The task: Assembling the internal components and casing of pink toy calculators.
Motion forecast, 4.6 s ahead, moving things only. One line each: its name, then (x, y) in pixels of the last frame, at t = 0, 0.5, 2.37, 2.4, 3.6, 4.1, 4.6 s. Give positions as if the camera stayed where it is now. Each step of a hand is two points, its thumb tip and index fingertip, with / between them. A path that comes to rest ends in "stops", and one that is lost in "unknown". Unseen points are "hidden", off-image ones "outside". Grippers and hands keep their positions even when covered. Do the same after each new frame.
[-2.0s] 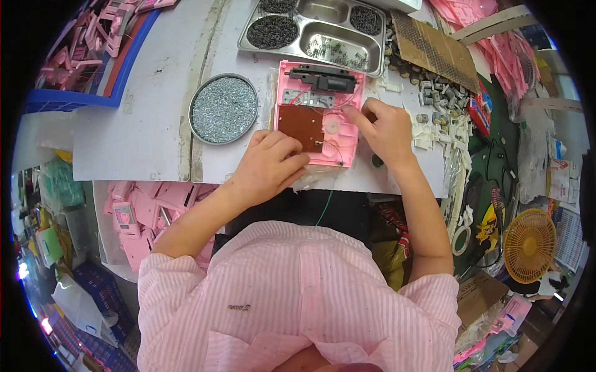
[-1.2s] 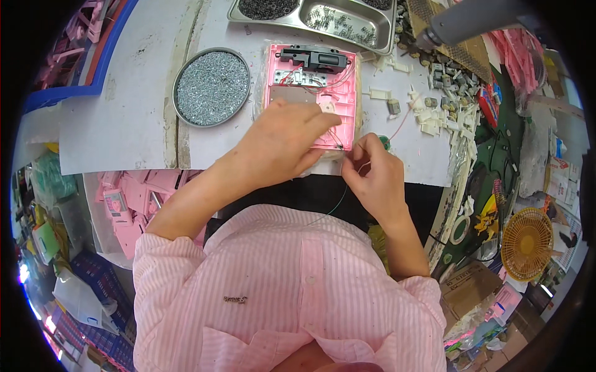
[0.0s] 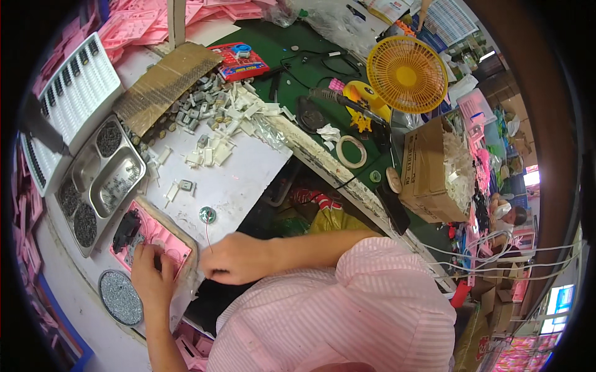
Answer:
long thin red wire: (208, 240) hidden (180, 291) (180, 290) (182, 306) stops
left hand: (161, 255)/(159, 255) (159, 254)/(154, 252) (202, 305)/(197, 306) (206, 306)/(200, 307) (183, 298)/(177, 292) (178, 296)/(170, 292) (176, 295)/(168, 291)
right hand: (216, 279)/(216, 276) (208, 301)/(209, 296) (183, 292)/(170, 288) (183, 292)/(170, 287) (94, 49)/(95, 46) (183, 239)/(174, 233) (186, 251)/(180, 244)

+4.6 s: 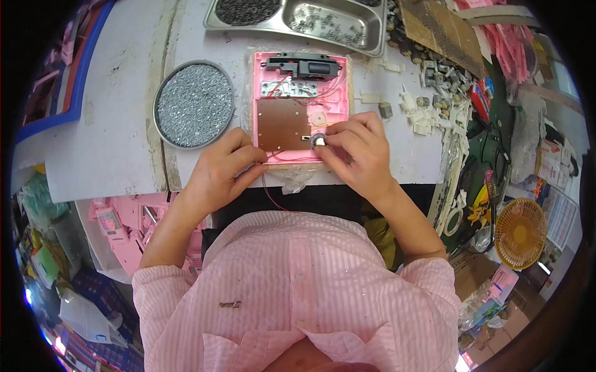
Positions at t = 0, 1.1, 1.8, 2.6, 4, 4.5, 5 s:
white plastic latch: hidden (416, 90) (358, 12) (343, 112) (366, 122) (333, 118) (338, 117)
small metal spring: hidden hidden (332, 20) (330, 103) hidden (317, 118) hidden
left hand: (261, 168)/(260, 157) (341, 18)/(340, 12) (326, 24)/(327, 15) (308, 105)/(321, 108) (307, 143)/(314, 132) (303, 150)/(308, 140) (307, 142)/(312, 132)
right hand: (324, 149)/(332, 143) (411, 99)/(412, 87) (340, 18)/(347, 7) (338, 123)/(347, 132) (370, 135)/(374, 118) (347, 126)/(345, 111) (339, 132)/(335, 112)

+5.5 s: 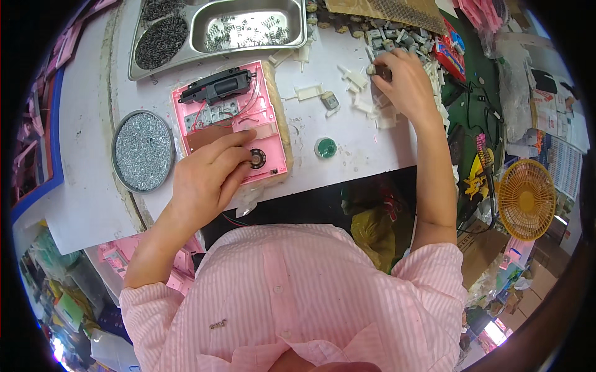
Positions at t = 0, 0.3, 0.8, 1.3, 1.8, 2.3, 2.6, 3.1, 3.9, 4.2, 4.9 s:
small grey motor: (378, 70) (308, 116) (387, 100) (367, 135) (346, 140) (357, 142) (342, 143) (335, 141) (286, 175) (285, 188) (318, 146)
left hand: (248, 165)/(248, 151) (301, 125)/(296, 109) (393, 31)/(375, 23) (385, 14)/(377, 10) (384, 17)/(373, 12) (397, 13)/(390, 9) (382, 44)/(376, 35) (271, 186)/(274, 170) (267, 183)/(263, 171) (266, 190)/(258, 182) (258, 111)/(244, 100)
right hand: (380, 73)/(381, 60) (311, 126)/(312, 103) (412, 118)/(403, 113) (363, 153)/(363, 121) (347, 156)/(341, 127) (355, 156)/(353, 130) (343, 158)/(339, 133) (338, 155)/(329, 129) (288, 183)/(279, 148) (282, 194)/(274, 179) (316, 156)/(316, 136)

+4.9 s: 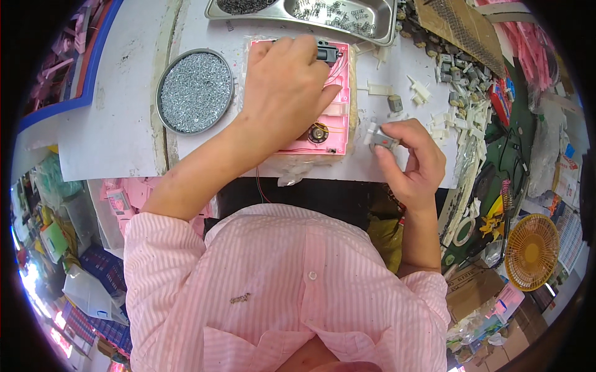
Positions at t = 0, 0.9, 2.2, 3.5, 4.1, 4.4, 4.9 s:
soldering iron: (508, 208) (508, 208) (508, 208) (508, 208) (505, 214) (504, 230) (399, 144)
small grey motor: (383, 140) (335, 82) hidden (332, 81) (337, 82) stops
left hand: (333, 90)/(322, 75) (299, 82)/(293, 73) (296, 88)/(298, 76) (311, 102)/(309, 101) (323, 102)/(321, 93) (322, 86)/(318, 78) (324, 87)/(324, 81)
right hand: (376, 149)/(385, 131) (341, 87)/(344, 73) (321, 87)/(325, 80) (334, 120)/(336, 109) (505, 230)/(503, 224) (502, 254)/(500, 247) (390, 137)/(400, 126)

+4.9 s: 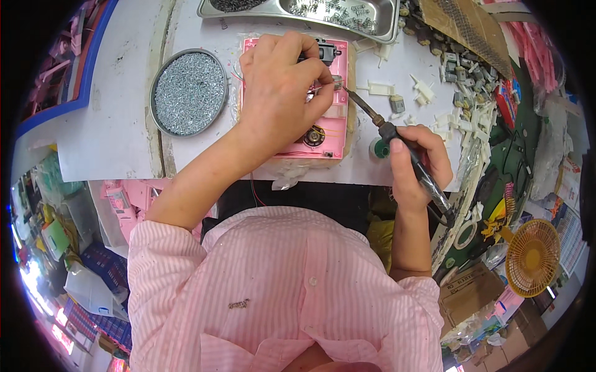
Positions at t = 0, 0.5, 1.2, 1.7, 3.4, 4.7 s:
soldering iron: (400, 149) (396, 148) (409, 148) (414, 147) (416, 148) (345, 73)
left hand: (323, 87)/(322, 81) (324, 89)/(325, 80) (324, 88)/(323, 79) (327, 88)/(324, 78) (333, 84)/(328, 74) (307, 84)/(306, 81)
right hand: (391, 140)/(402, 129) (383, 140)/(396, 128) (397, 139)/(413, 127) (401, 137)/(417, 127) (403, 136)/(417, 126) (323, 81)/(335, 38)

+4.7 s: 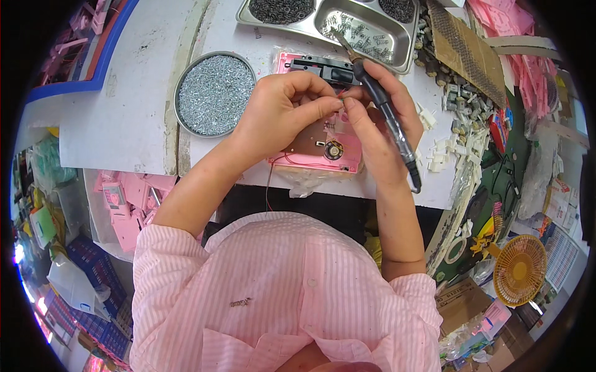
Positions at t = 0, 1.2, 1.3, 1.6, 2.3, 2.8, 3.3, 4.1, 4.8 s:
soldering iron: (380, 100) (391, 143) (390, 143) (394, 142) (392, 138) (406, 147) (421, 158) (438, 176) (407, 148)
left hand: (334, 104)/(331, 100) (325, 90)/(314, 85) (325, 89)/(314, 85) (325, 87)/(314, 83) (325, 89)/(314, 84) (325, 88)/(314, 86) (322, 86)/(311, 84) (339, 149)/(341, 143) (335, 138)/(338, 133)
right hand: (349, 103)/(364, 66) (372, 137)/(386, 125) (370, 137)/(384, 127) (372, 138)/(382, 125) (372, 133)/(382, 121) (390, 141)/(402, 130) (407, 154)/(421, 144) (427, 175)/(442, 165) (382, 158)/(400, 139)

